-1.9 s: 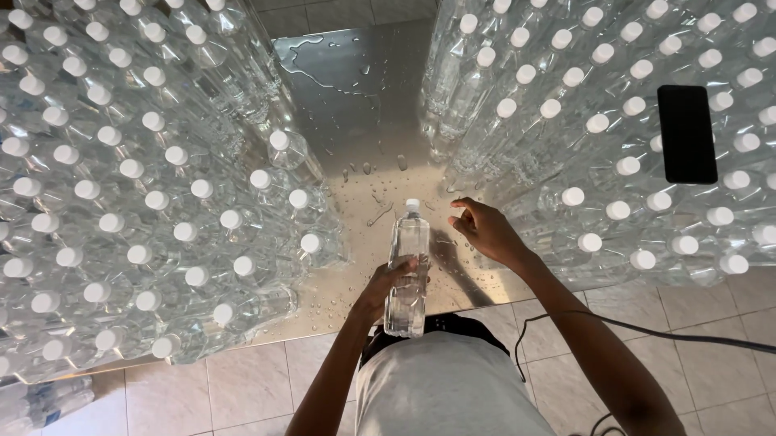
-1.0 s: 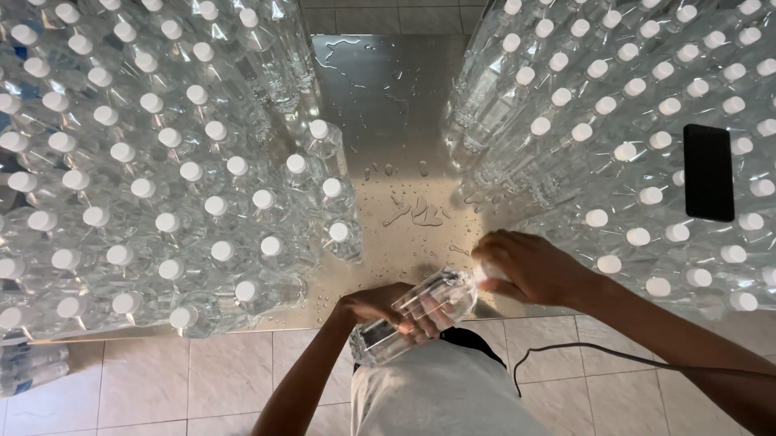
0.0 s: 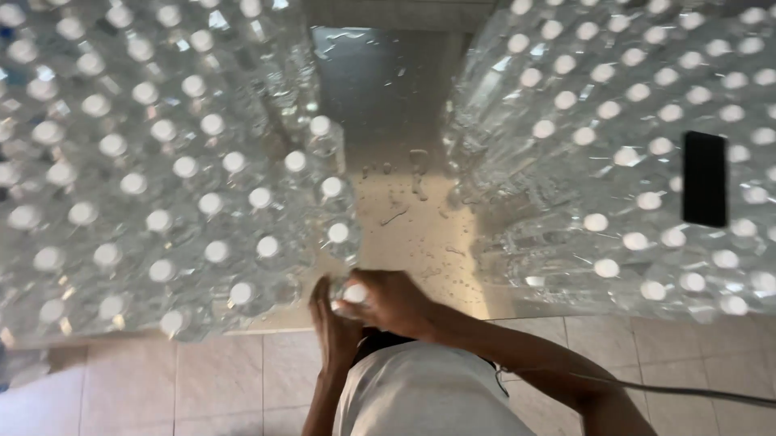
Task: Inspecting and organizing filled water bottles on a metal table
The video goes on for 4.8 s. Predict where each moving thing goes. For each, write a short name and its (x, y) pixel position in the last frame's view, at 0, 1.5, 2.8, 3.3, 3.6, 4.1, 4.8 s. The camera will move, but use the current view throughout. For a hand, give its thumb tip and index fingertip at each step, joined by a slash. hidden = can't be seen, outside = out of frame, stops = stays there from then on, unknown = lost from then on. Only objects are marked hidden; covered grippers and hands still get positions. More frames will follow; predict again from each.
clear water bottle with white cap: (348, 297) (319, 230) stops
clear water bottle with white cap: hidden (421, 284) (413, 318) (409, 321) (413, 305) (412, 279) (355, 213)
left hand: (361, 304)/(331, 280) (428, 277)/(440, 269) (407, 328)/(436, 294) (428, 339)/(427, 289) (426, 325)/(430, 277) (415, 297)/(391, 260) (374, 236)/(320, 242)
right hand: (342, 307)/(350, 289) (484, 201)/(486, 190) (478, 270)/(481, 259) (485, 281)/(489, 285) (470, 276)/(493, 291) (421, 272)/(424, 259) (520, 205)/(536, 198)

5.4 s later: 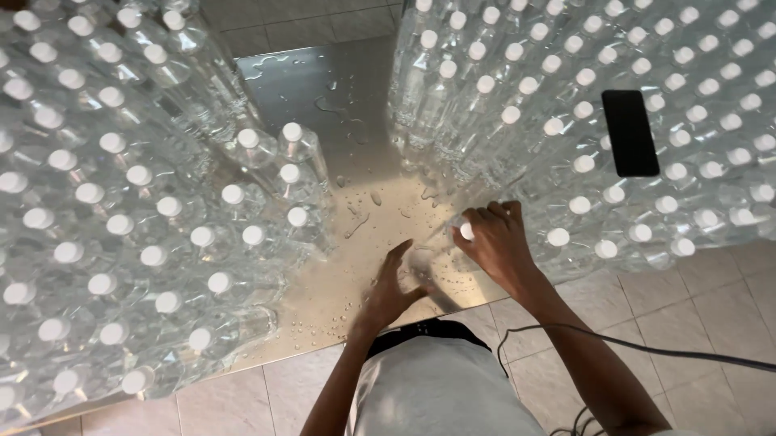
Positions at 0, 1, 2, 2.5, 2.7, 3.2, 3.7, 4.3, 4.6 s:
clear water bottle with white cap: (444, 248) (377, 302) (358, 345) (366, 300) (355, 292) (291, 280) (272, 259) stops
left hand: (431, 292)/(408, 244) (386, 330)/(380, 277) (363, 370)/(378, 322) (377, 329)/(365, 281) (367, 311)/(346, 268) (314, 299)/(291, 294) (344, 284)/(323, 279) (379, 293)/(411, 262) (377, 279)/(395, 281)
right hand: (454, 230)/(466, 220) (421, 253)/(455, 278) (418, 320)/(406, 286) (418, 255)/(427, 262) (384, 252)/(386, 252) (300, 261)/(294, 236) (488, 121)/(513, 113) (413, 224)/(410, 211) (408, 223)/(402, 209)

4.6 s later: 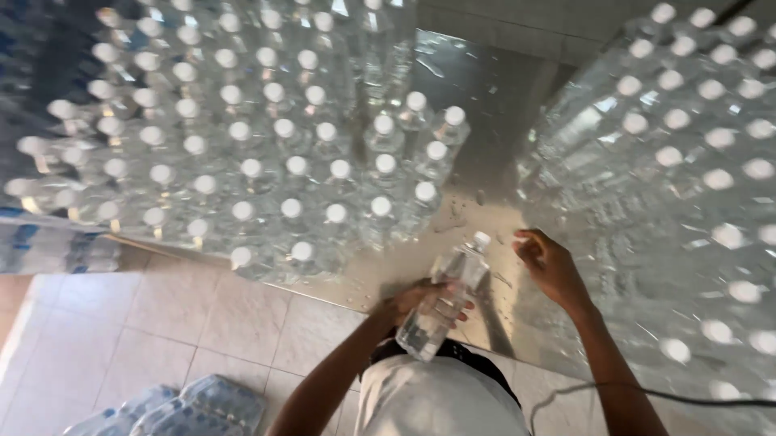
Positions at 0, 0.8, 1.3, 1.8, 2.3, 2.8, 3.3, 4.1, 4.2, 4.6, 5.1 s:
clear water bottle with white cap: (444, 298) (445, 312) (456, 322) (432, 276) (415, 238) stops
clear water bottle with white cap: (643, 338) (643, 338) (643, 338) (643, 338) (643, 338) (597, 338) (488, 317) (480, 304) (481, 307) (468, 319) (462, 348)
left hand: (457, 283)/(469, 293) (453, 314)/(471, 308) (467, 344)/(472, 300) (440, 298)/(419, 253) (418, 267)/(382, 252) (493, 332)/(489, 299) (475, 320)/(490, 315) (488, 298)/(495, 306) (490, 301)/(497, 309) (467, 324)/(480, 327) (436, 345)/(469, 374)
right hand: (516, 248)/(515, 232) (515, 274)/(524, 274) (530, 312)/(530, 308) (438, 270)/(443, 260) (579, 276)/(585, 267) (590, 333)/(616, 341) (568, 275)/(565, 257) (549, 265)/(542, 246) (549, 263)/(540, 244) (540, 283)/(529, 270) (550, 313)/(551, 314)

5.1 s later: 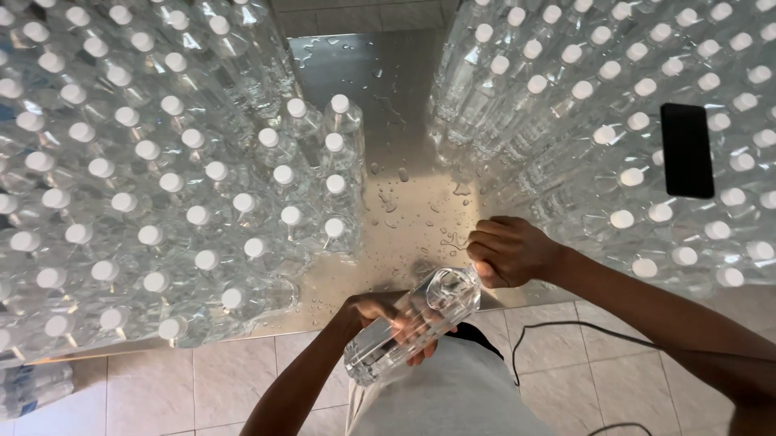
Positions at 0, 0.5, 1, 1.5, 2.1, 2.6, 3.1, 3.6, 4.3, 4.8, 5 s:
clear water bottle with white cap: (412, 325) (406, 303) (384, 358) (375, 298) (318, 275) stops
clear water bottle with white cap: (593, 226) (593, 226) (593, 226) (593, 226) (593, 226) (593, 226) (497, 271) (438, 271) (447, 266) (429, 280) (431, 298)
left hand: (397, 330)/(439, 344) (421, 324)/(420, 268) (386, 365)/(409, 321) (399, 319)/(386, 272) (335, 289)/(330, 289) (405, 297)/(411, 285) (481, 316)/(484, 240) (453, 263)/(448, 259) (459, 273)/(452, 255) (445, 298)/(456, 280) (429, 313)/(449, 285)
right hand: (477, 261)/(484, 261) (478, 253)/(477, 242) (457, 326)/(451, 299) (430, 259)/(437, 266) (343, 276)/(342, 251) (597, 215)/(637, 218) (518, 264)/(529, 252) (493, 219)/(492, 213) (493, 213)/(485, 195) (488, 223)/(475, 208) (485, 238)/(495, 244)

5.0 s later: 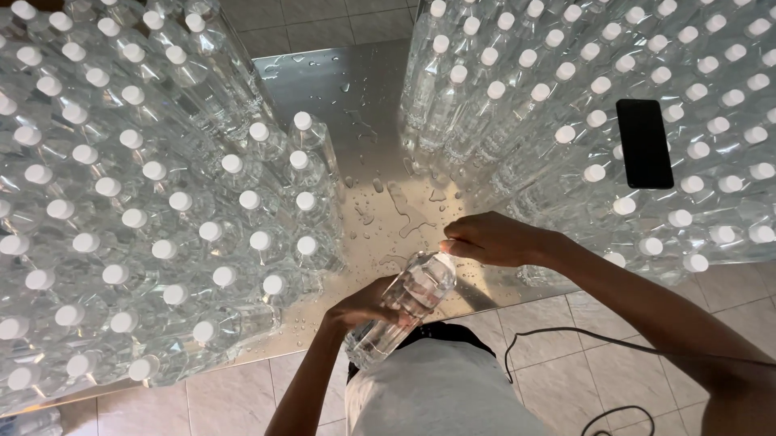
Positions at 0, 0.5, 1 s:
clear water bottle with white cap: (401, 308) (395, 357) (377, 316)
left hand: (401, 323)/(422, 292) (389, 356)/(426, 351) (393, 330)/(379, 283)
right hand: (448, 243)/(460, 248) (469, 330)/(468, 302) (421, 267)/(431, 280)

